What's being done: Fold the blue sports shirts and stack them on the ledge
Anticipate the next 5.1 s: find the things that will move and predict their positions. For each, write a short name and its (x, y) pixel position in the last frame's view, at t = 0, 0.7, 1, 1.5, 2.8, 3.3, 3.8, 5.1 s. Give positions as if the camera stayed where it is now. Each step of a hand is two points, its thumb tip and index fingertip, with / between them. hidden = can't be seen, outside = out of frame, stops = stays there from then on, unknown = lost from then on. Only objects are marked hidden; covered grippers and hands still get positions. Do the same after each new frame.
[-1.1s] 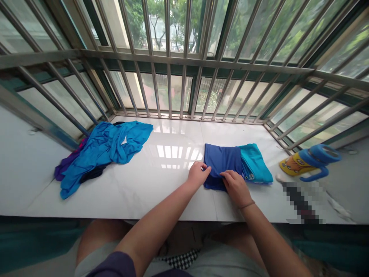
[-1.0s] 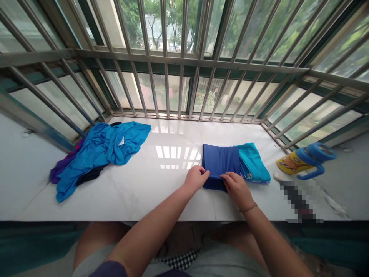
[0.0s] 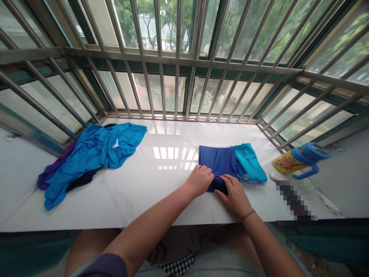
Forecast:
left hand: (212, 179)/(209, 179) (213, 195)/(214, 192) (211, 197)/(214, 188) (199, 178)/(198, 175) (209, 167)/(205, 150) (212, 171)/(211, 159) (213, 164)/(209, 151) (194, 211)/(192, 193)
right hand: (217, 188)/(218, 177) (218, 192)/(213, 177) (222, 187)/(211, 174) unknown

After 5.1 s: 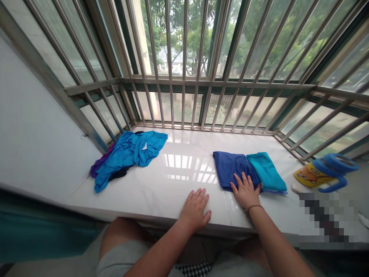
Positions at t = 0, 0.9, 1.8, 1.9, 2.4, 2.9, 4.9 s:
folded navy blue garment: (234, 169) (237, 187) stops
bright blue sports shirt with star logo: (148, 146) (148, 146) (149, 147) (150, 148) (176, 192) (183, 200) (172, 191)
left hand: (212, 212)/(210, 196) (199, 205)/(203, 201) (147, 168)/(147, 165) (142, 172)/(143, 169) (193, 270)/(195, 266) (185, 261)/(185, 252) (121, 147)/(118, 151)
right hand: (233, 182)/(235, 175) (234, 196)/(238, 191) (236, 197)/(237, 192) (236, 196)/(237, 192) (235, 197)/(237, 193) (190, 186)/(192, 181) (240, 159)/(234, 160)

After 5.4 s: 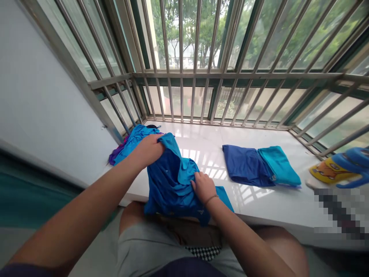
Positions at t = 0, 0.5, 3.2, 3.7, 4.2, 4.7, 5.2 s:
bright blue sports shirt with star logo: (176, 183) (169, 181) (266, 159) (174, 138) (144, 210) (152, 207) (144, 213)
right hand: (191, 181)/(194, 179) (197, 174)/(199, 174) unknown

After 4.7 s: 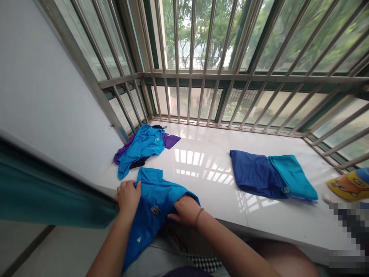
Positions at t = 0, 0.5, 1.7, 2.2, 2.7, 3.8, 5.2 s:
folded teal shirt: (292, 176) (292, 176) (292, 176) (292, 176) (292, 176) (297, 167) (313, 160)
bright blue sports shirt with star logo: (155, 209) (147, 218) (230, 244) (235, 236) (192, 182) (198, 184) (198, 184)
right hand: (168, 218)/(168, 202) (195, 218)/(189, 204) (230, 260)/(226, 249) (295, 235)/(286, 234) (257, 143)/(253, 147) (289, 177)/(300, 174) (262, 168)/(273, 174)

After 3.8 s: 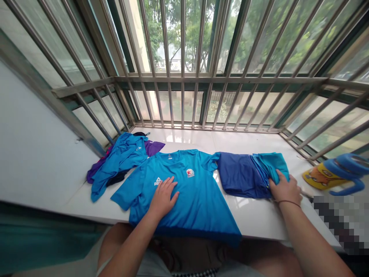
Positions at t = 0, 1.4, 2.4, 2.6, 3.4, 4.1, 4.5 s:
folded navy blue garment: (241, 175) (235, 174) (257, 169) (255, 169) (261, 169) stops
folded teal shirt: (273, 168) (285, 166) stops
bright blue sports shirt with star logo: (183, 194) (183, 194) (183, 194) (183, 194) (180, 194) (182, 202) (181, 200)
left hand: (177, 192)/(178, 184) (176, 191)/(177, 183) (176, 191)/(178, 183) (176, 191)/(177, 183) (181, 199)/(181, 185) (180, 239)/(186, 240) (131, 194)/(122, 191)
right hand: (269, 174)/(278, 170) (245, 167)/(256, 171) (271, 160)/(280, 161) (258, 160)/(264, 156) (212, 195)/(207, 196) (216, 219)/(217, 219) (216, 190)/(216, 184)

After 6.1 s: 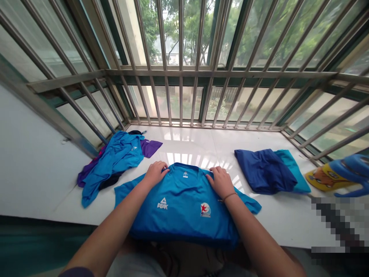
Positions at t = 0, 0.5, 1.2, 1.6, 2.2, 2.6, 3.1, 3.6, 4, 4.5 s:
left hand: (168, 170)/(167, 169) (168, 162)/(166, 165) (168, 158)/(167, 161) (173, 158)/(169, 158) (177, 157)/(175, 159) (176, 157)/(174, 159) (178, 158)/(179, 157) (219, 187)/(218, 174) (218, 186)/(217, 173) (213, 182)/(213, 179)
right hand: (207, 175)/(210, 172) (209, 168)/(210, 171) (211, 163)/(212, 165) (210, 163)/(212, 165) (204, 167)/(198, 164) (209, 165)/(200, 157) (246, 201)/(252, 197) (248, 184)/(249, 184) (243, 191)/(244, 192) (223, 171)/(224, 170)

